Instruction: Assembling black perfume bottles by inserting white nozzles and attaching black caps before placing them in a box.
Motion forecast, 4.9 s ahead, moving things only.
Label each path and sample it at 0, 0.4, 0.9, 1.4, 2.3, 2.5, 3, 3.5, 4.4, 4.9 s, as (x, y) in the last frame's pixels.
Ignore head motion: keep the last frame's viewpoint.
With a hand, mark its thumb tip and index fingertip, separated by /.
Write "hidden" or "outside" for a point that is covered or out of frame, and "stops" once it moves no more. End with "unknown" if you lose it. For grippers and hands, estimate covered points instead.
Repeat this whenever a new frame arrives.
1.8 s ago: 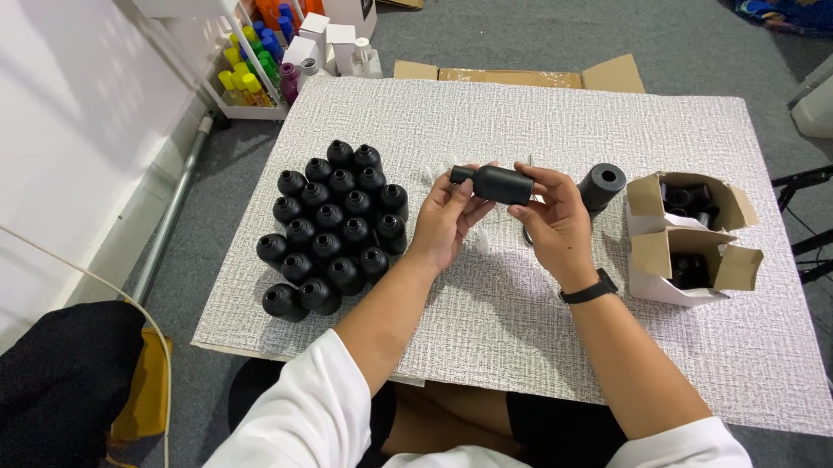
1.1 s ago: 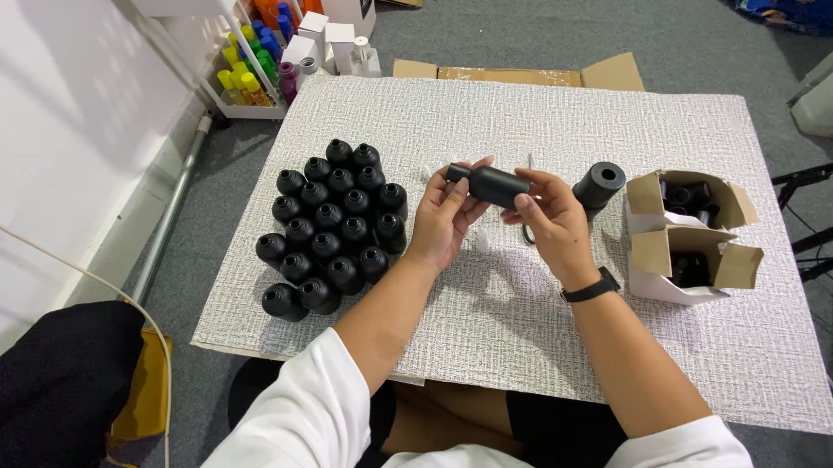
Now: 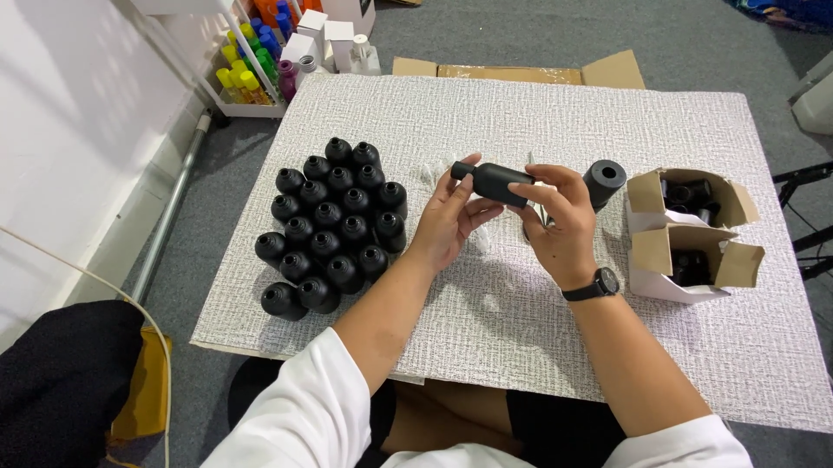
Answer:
black perfume bottle with cap: (496, 182) (492, 182) (489, 184) (487, 187) (495, 179) (493, 173) (493, 180) (491, 182) (488, 197) (495, 197)
left hand: (466, 177)/(477, 158) (466, 178)/(473, 164) (506, 215)/(468, 161) (503, 211)/(464, 161) (489, 196)/(471, 166) (479, 190)/(468, 171) (485, 192)/(482, 166) (471, 182)/(481, 169) (491, 197)/(469, 182) (491, 194)/(477, 182)
right hand: (513, 197)/(514, 185) (504, 202)/(525, 165) (503, 205)/(522, 174) (499, 210)/(517, 177) (501, 212)/(525, 183) (511, 203)/(515, 186) (497, 211)/(516, 178) (489, 219)/(513, 174) (523, 195)/(524, 174) (529, 192)/(531, 183)

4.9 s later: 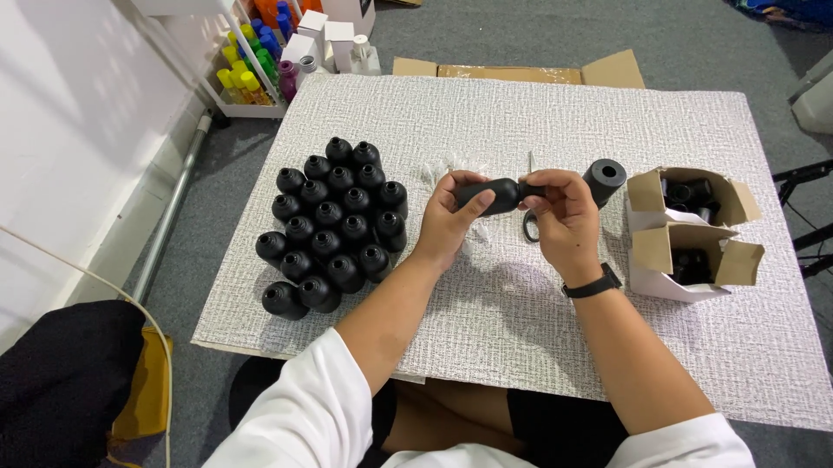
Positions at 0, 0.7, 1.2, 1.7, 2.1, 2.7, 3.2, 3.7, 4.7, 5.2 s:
black perfume bottle with cap: (495, 196) (500, 196) (508, 201) (515, 217) (503, 198) (493, 185) stops
left hand: (491, 193)/(477, 181) (508, 213)/(488, 185) (522, 226)/(507, 184) (518, 226)/(525, 219) (499, 209)/(507, 191) (484, 197)/(498, 168) (498, 202)/(497, 163) (500, 201)/(497, 161) (494, 197)/(482, 164) (491, 197)/(474, 160)
right hand: (529, 191)/(531, 182) (544, 180)/(531, 178) (549, 182)/(537, 170) (540, 183)/(535, 165) (523, 189)/(518, 177) (526, 193)/(508, 194) (518, 196)/(512, 172) (546, 184)/(516, 181) (509, 209)/(518, 165) (540, 187)/(517, 182)

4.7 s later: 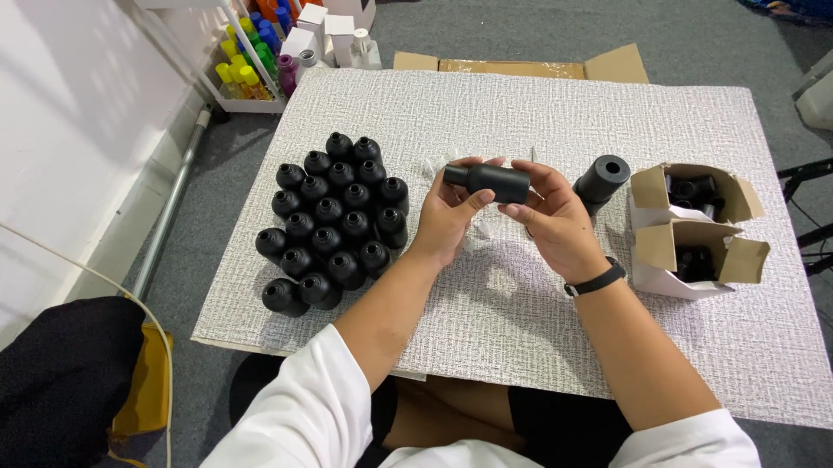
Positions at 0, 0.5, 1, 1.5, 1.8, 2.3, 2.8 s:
black perfume bottle with cap: (491, 182) (494, 180) (496, 175) (492, 174) (490, 180) (508, 195) (509, 187)
left hand: (494, 194)/(481, 161) (491, 194)/(473, 157) (480, 185)/(472, 163) (478, 180)/(476, 158) (484, 189)/(479, 164) (518, 212)/(507, 173) (503, 207)/(501, 171)
right hand: (509, 207)/(518, 161) (540, 184)/(517, 179) (509, 201)/(521, 168) (513, 199)/(524, 176) (487, 217)/(516, 183) (523, 188)/(521, 167) (537, 186)/(541, 159)

